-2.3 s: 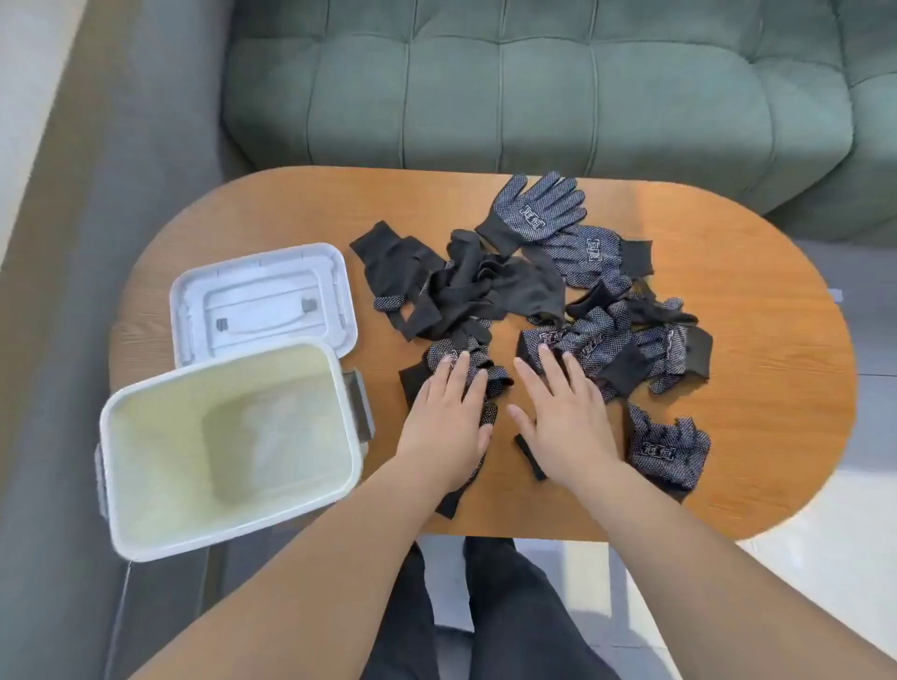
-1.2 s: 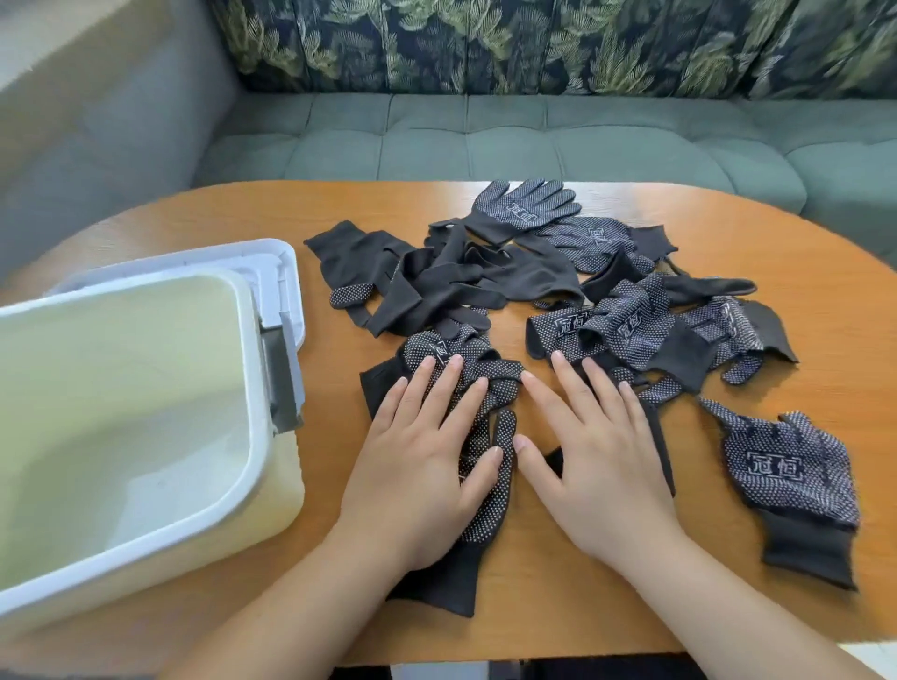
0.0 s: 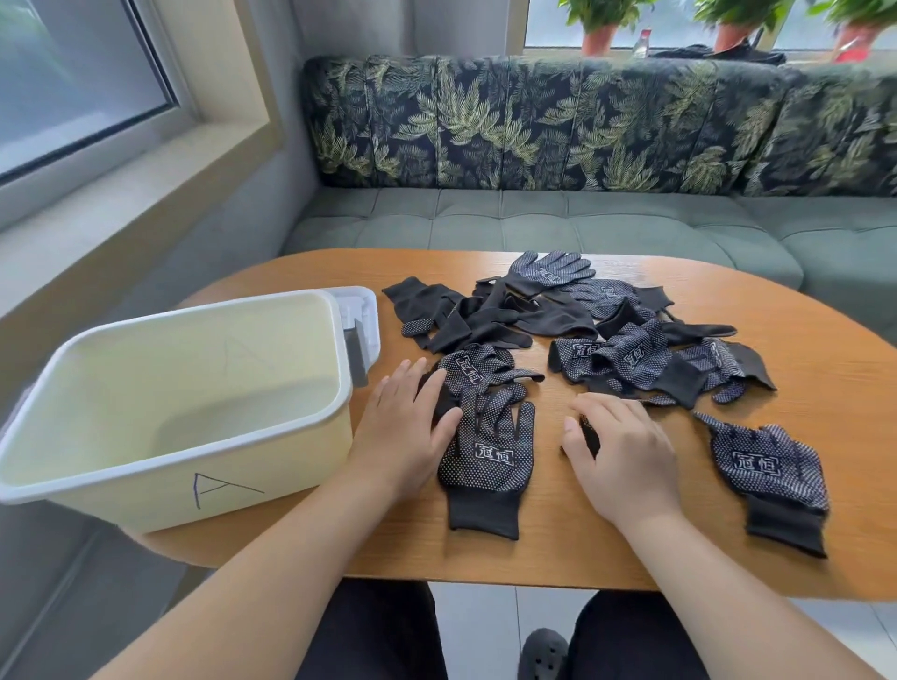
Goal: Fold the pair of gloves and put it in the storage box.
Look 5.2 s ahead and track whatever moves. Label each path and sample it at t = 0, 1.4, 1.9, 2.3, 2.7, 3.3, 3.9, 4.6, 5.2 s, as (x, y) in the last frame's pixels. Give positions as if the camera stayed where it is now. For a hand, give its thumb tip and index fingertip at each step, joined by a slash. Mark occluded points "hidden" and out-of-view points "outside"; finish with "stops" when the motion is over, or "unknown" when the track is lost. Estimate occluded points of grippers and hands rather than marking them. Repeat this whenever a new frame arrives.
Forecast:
black dotted work glove: (469, 372) (451, 415) (445, 429) (442, 427) (484, 430) (449, 358) (438, 420) (429, 413) (423, 422)
black dotted work glove: (488, 458) (548, 433) (556, 427) (555, 425) (555, 425) (555, 425) (548, 435) (539, 423) (538, 428)
black dotted work glove: (594, 428) (651, 431) stops
left hand: (455, 408)/(439, 366) (478, 447)/(466, 437) (475, 506)/(467, 485) (484, 503)/(468, 477) (471, 443)/(475, 410) (439, 427)/(468, 415) (479, 460)/(466, 405) (482, 466)/(477, 409) (470, 483)/(464, 447)
right hand: (575, 422)/(575, 409) (530, 483)/(530, 457) (545, 466)/(535, 445) (549, 458)/(538, 447) (548, 455)/(540, 448) (548, 452)/(542, 448) (539, 468)/(526, 426) (497, 477)/(510, 417) (504, 480)/(499, 448)

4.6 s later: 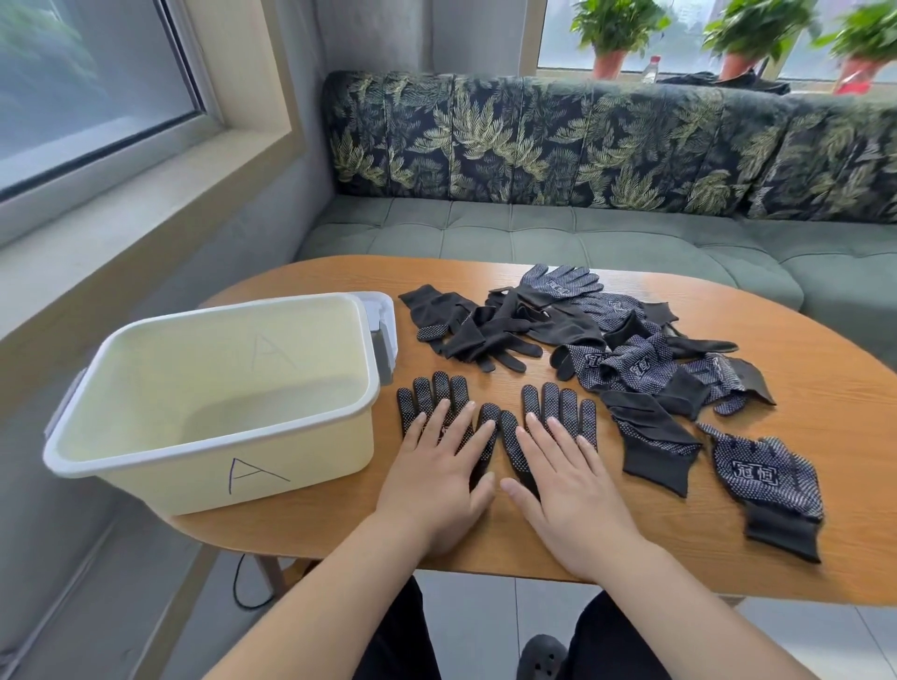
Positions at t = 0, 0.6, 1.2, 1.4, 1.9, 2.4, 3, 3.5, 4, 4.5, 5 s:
black dotted work glove: (443, 414) (438, 422) (437, 431) (440, 419) (562, 464) (584, 464) (584, 447) (576, 366) (522, 422) (521, 436) (520, 443)
black dotted work glove: (552, 423) (552, 427) (548, 430) (545, 430) (506, 469) stops
left hand: (494, 464)/(490, 411) (483, 480)/(477, 447) (464, 471)/(456, 479) (454, 430)/(458, 436) (538, 441)/(546, 431) (509, 500)/(505, 440) (500, 486)/(482, 448) (502, 505)/(497, 463) (508, 502)/(496, 450) (511, 509)/(481, 424) (514, 512)/(485, 422)
right hand: (510, 474)/(521, 420) (516, 477)/(510, 448) (520, 483)/(511, 463) (507, 490)/(514, 444) (579, 436)/(568, 450) (631, 425)/(620, 423) (636, 413)/(616, 412) (588, 337)/(593, 325) (544, 472)/(531, 456) (543, 496)/(529, 478) (540, 506)/(524, 491)

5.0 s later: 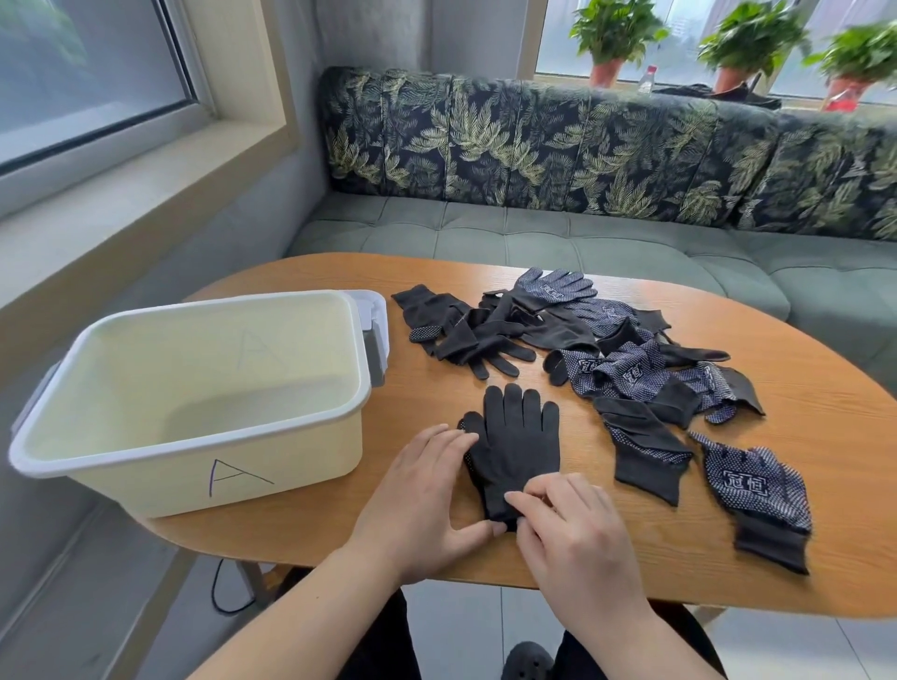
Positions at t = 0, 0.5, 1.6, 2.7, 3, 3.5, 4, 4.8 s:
black dotted work glove: (513, 449) (509, 441) (502, 446) (510, 448) (504, 453) (500, 456) (505, 454) (507, 469)
left hand: (506, 520)/(477, 427) (505, 507)/(481, 451) (491, 489)/(473, 433) (491, 501)/(482, 493) (483, 501)/(484, 490) (480, 494)/(469, 477) (487, 495)/(483, 480) (482, 488)/(487, 454)
right hand: (532, 514)/(516, 498) (502, 456)/(498, 427) (505, 458)/(508, 408) (522, 509)/(524, 494) (532, 503)/(529, 476) (535, 500)/(538, 487) (539, 492)/(531, 481) (541, 489)/(537, 464)

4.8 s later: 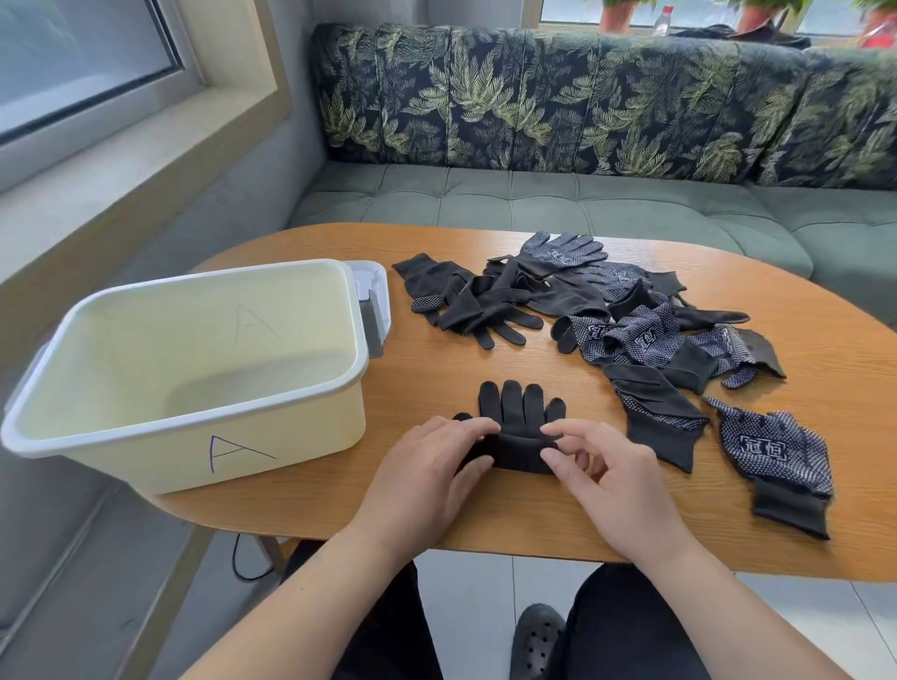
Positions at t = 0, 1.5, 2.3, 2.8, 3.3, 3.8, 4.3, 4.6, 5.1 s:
black dotted work glove: (513, 439) (526, 433) (516, 444) (527, 436) (520, 422) (518, 421) (512, 421) (525, 437) (535, 428)
black dotted work glove: (513, 442) (526, 436) (516, 446) (527, 438) (520, 423) (518, 422) (512, 422) (525, 438) (535, 430)
left hand: (487, 458)/(493, 424) (519, 489)/(521, 417) (490, 437)/(491, 413) (508, 468)/(507, 431) (516, 469)/(505, 404) (515, 465)/(505, 401) (497, 451)/(491, 411) (488, 443)/(472, 449) (537, 420)/(512, 412)
right hand: (548, 459)/(545, 433) (545, 466)/(540, 438) (558, 445)/(551, 427) (578, 437)/(562, 423) (539, 455)/(535, 415) (538, 458)/(529, 417) (546, 445)/(532, 412) (556, 453)/(548, 446) (556, 451)/(547, 429)

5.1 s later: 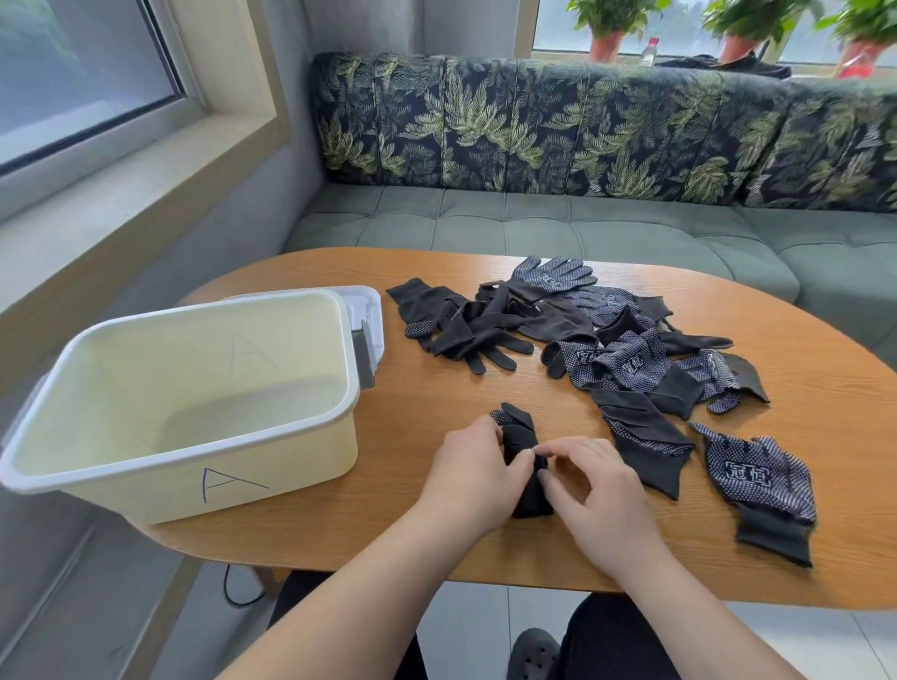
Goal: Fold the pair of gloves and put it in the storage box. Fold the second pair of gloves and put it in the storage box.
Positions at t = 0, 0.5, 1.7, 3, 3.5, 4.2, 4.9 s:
black dotted work glove: (523, 457) (530, 414) (244, 375) (165, 443) (179, 437) stops
black dotted work glove: (523, 458) (530, 416) (245, 377) (165, 444) (179, 438) stops
left hand: (526, 447)/(502, 439) (519, 404)/(500, 390) (111, 319)/(110, 322) (112, 332)/(116, 328) (170, 324)/(184, 311) (464, 380)/(463, 376) (466, 376)/(464, 337)
right hand: (545, 479)/(535, 457) (562, 385)/(536, 404) (239, 351)/(248, 330) (156, 449)/(186, 442) (210, 340)/(205, 368) (507, 394)/(493, 371) (507, 410)/(525, 377)

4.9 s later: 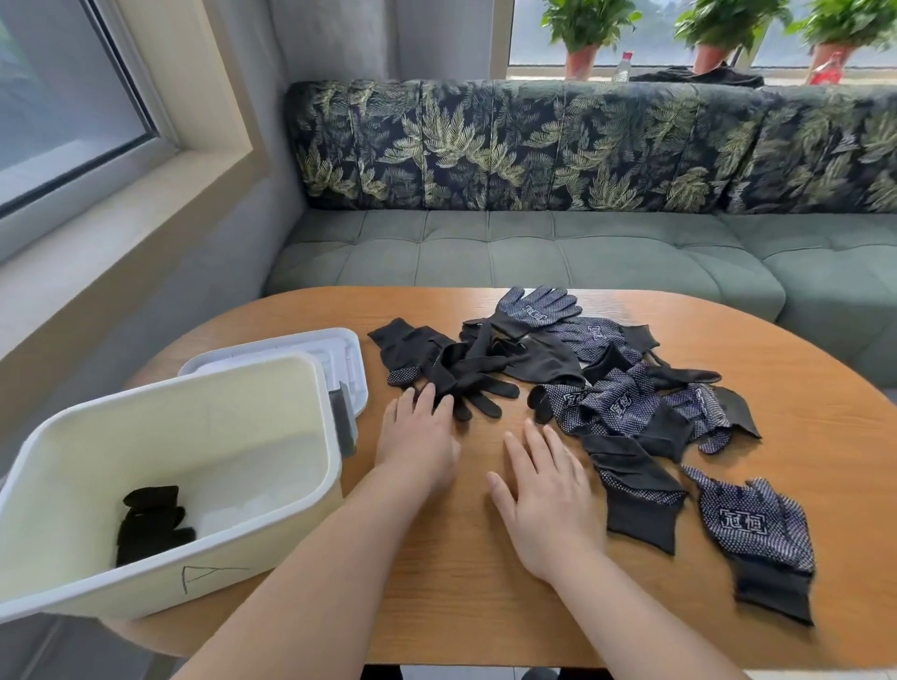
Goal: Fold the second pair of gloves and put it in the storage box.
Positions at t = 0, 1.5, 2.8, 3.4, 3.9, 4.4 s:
black dotted work glove: (467, 370) (439, 449) (426, 459) stops
black dotted work glove: (639, 487) (639, 487) (530, 471) (512, 457) (519, 498) (522, 490)
left hand: (451, 428)/(447, 385) (450, 523)/(456, 500) (459, 514)/(452, 488) (450, 512)/(446, 492) (452, 509)/(447, 467) (461, 505)/(455, 448)
right hand: (494, 467)/(511, 427) (503, 470)/(513, 433) (537, 486)/(519, 469) (521, 500)/(505, 487) (553, 447)/(574, 415) (497, 486)/(520, 438)

